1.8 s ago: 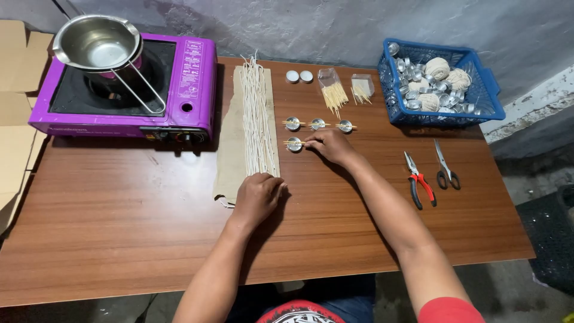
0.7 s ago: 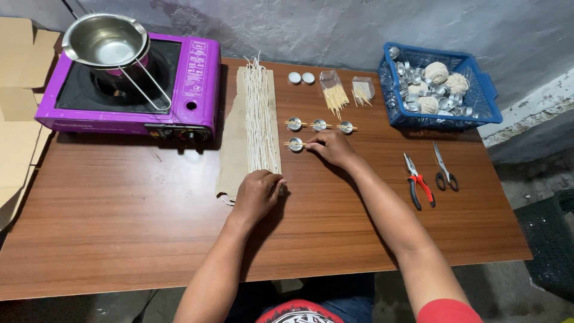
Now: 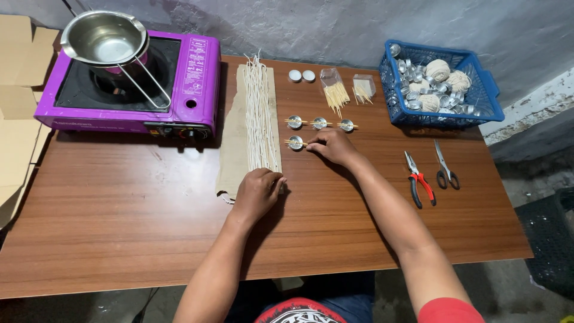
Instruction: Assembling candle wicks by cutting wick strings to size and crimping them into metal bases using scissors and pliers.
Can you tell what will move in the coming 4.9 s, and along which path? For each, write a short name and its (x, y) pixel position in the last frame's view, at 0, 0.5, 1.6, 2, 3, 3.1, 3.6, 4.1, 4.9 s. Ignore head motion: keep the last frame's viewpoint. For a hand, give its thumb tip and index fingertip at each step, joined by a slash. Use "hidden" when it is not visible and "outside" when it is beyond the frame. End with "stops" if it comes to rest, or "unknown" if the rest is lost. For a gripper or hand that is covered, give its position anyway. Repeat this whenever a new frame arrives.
black-handled scissors: (444, 167) (444, 167) (444, 167) (444, 167) (444, 167) (444, 167) (446, 168) (461, 161) (303, 242)
short white wick string: hidden hidden hidden (256, 204) (264, 200) (266, 198) (263, 197) (265, 196) (272, 209)
left hand: (283, 179)/(281, 178) (284, 180)/(283, 179) (261, 169)/(262, 167) (251, 208)/(252, 203) (256, 199)/(259, 194) (258, 197)/(261, 194) (252, 190)/(255, 195) (254, 194)/(259, 191) (268, 215)/(267, 212)
right hand: (308, 148)/(308, 141) (306, 149)/(306, 140) (320, 157)/(321, 146) (389, 165)/(385, 161) (453, 181)/(458, 173) (456, 185)/(460, 170) (446, 183)/(453, 170) (454, 180)/(465, 168) (302, 252)/(295, 253)

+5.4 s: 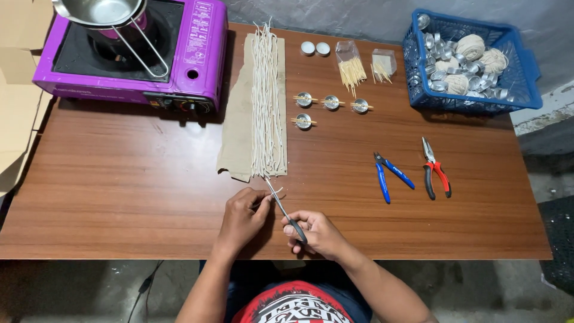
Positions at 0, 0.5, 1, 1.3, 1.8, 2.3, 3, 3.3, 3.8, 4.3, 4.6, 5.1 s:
black-handled scissors: (287, 215) (286, 216) (284, 215) (287, 216) (429, 173) (481, 163) (469, 158) stops
short white wick string: (273, 194) (272, 194) (272, 196) (271, 195) hidden hidden hidden hidden (236, 178) stops
left hand: (270, 198)/(271, 194) (269, 199)/(271, 195) (270, 199)/(271, 197) (269, 197)/(270, 194) (257, 180)/(257, 177) (262, 179)/(266, 176) (287, 192)/(285, 192) (277, 158)/(276, 154) (258, 134)/(256, 131) (257, 136)/(250, 137) (256, 133)/(250, 130) (253, 135)/(247, 130)
right hand: (283, 231)/(281, 225) (280, 233)/(280, 226) (277, 231)/(278, 224) (282, 235)/(282, 226) (418, 192)/(433, 169) (472, 179)/(491, 170) (468, 172)/(475, 167) (468, 170)/(476, 164) (472, 160)/(476, 159) (371, 87)/(370, 85) (355, 78)/(357, 81) (358, 78)/(361, 80)

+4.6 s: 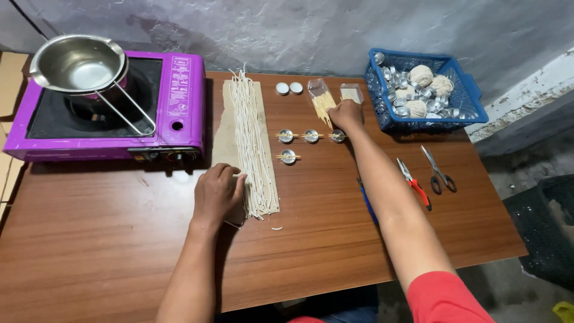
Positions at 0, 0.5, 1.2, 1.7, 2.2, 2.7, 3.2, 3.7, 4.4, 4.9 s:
pair of wooden toothpicks: hidden hidden (336, 116) (335, 119) (292, 191) (296, 198) (295, 202) (295, 201) (296, 206) (296, 201)
left hand: (244, 175)/(238, 173) (241, 177)/(235, 173) (242, 178)/(236, 175) (244, 177)/(239, 174) (283, 190)/(280, 186) (290, 195)/(285, 187) (287, 196)/(283, 187) (290, 194)/(286, 187) (297, 200)/(292, 189) (292, 196)/(285, 187)
right hand: (328, 112)/(331, 114) (332, 112)/(334, 113) (339, 119)/(335, 123) (343, 123)/(338, 123) (304, 201)/(301, 199) (304, 203)/(301, 200) (303, 209)/(299, 208) (303, 207)/(299, 203) (304, 210)/(299, 207) (300, 205)/(297, 203)

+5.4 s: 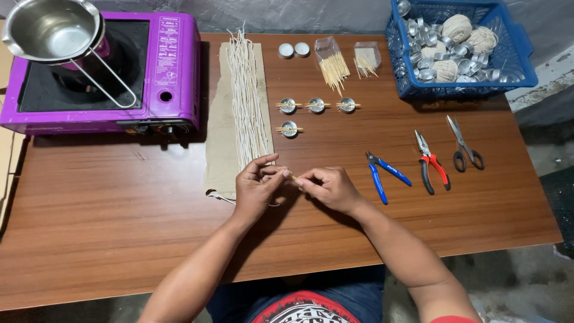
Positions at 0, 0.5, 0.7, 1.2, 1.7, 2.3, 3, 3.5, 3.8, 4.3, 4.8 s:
pair of wooden toothpicks: (293, 177) (292, 178) (295, 180) (293, 187) (287, 174) (287, 172) (294, 171) (295, 177) (299, 193) (296, 194) (291, 180)
left hand: (290, 173)/(280, 156) (286, 171)/(281, 163) (289, 175)/(282, 159) (288, 190)/(288, 187) (280, 178)/(280, 176) (283, 176)/(282, 174) (289, 176)/(289, 172) (289, 181)/(290, 179) (292, 195)/(293, 195) (293, 201)/(290, 201) (291, 182)/(290, 182)
right hand: (300, 181)/(297, 182) (299, 186)/(295, 184) (302, 185)/(300, 185) (301, 189)/(306, 190) (382, 136)/(386, 135) (374, 128)/(373, 128) (301, 180)/(300, 180) (297, 184)/(297, 183) (301, 187)/(299, 189) (298, 192)/(302, 194) (294, 183)/(293, 181)

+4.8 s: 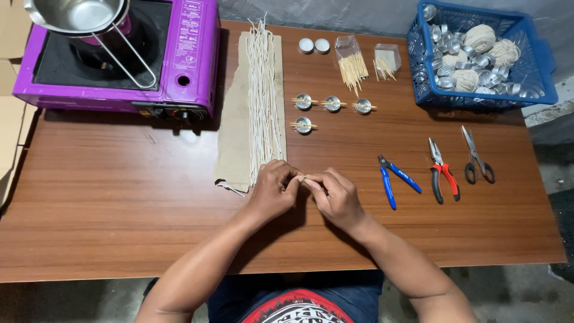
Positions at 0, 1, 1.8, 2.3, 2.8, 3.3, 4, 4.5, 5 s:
pair of wooden toothpicks: (302, 177) (304, 175) (307, 199) (303, 186) (305, 177) (306, 187) stops
left hand: (301, 179)/(301, 179) (297, 176)/(302, 176) (300, 199)/(299, 202) (298, 184)/(299, 186) (297, 178)/(300, 178) (300, 190)/(303, 192) (299, 190)/(302, 190) (302, 186)/(302, 185) (305, 186)/(304, 188)
right hand: (306, 180)/(305, 178) (306, 182)/(304, 180) (309, 193)/(307, 194) (308, 186)/(307, 187) (305, 184)/(303, 183) (308, 187)/(306, 185) (309, 201)/(307, 175) (312, 185)/(311, 184) (311, 189)/(310, 187)

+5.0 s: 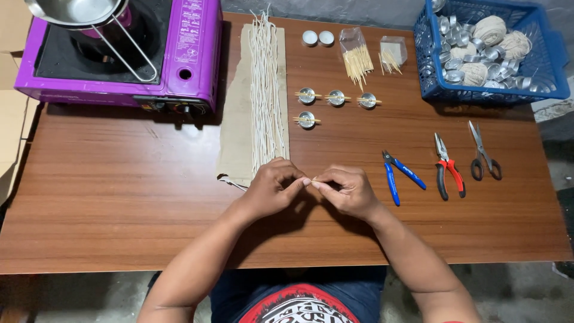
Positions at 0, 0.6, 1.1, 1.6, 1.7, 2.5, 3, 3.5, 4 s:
pair of wooden toothpicks: (311, 181) (314, 179) (314, 179) (311, 178) (313, 177) (312, 194) (307, 179) (311, 172) (314, 175)
left hand: (308, 181)/(307, 183) (309, 182)/(309, 179) (309, 180)/(310, 179) (305, 181)/(307, 178) (305, 179)/(307, 177) (304, 197)/(304, 200) (306, 180)/(307, 179) (305, 170)/(311, 169) (308, 176)/(311, 176)

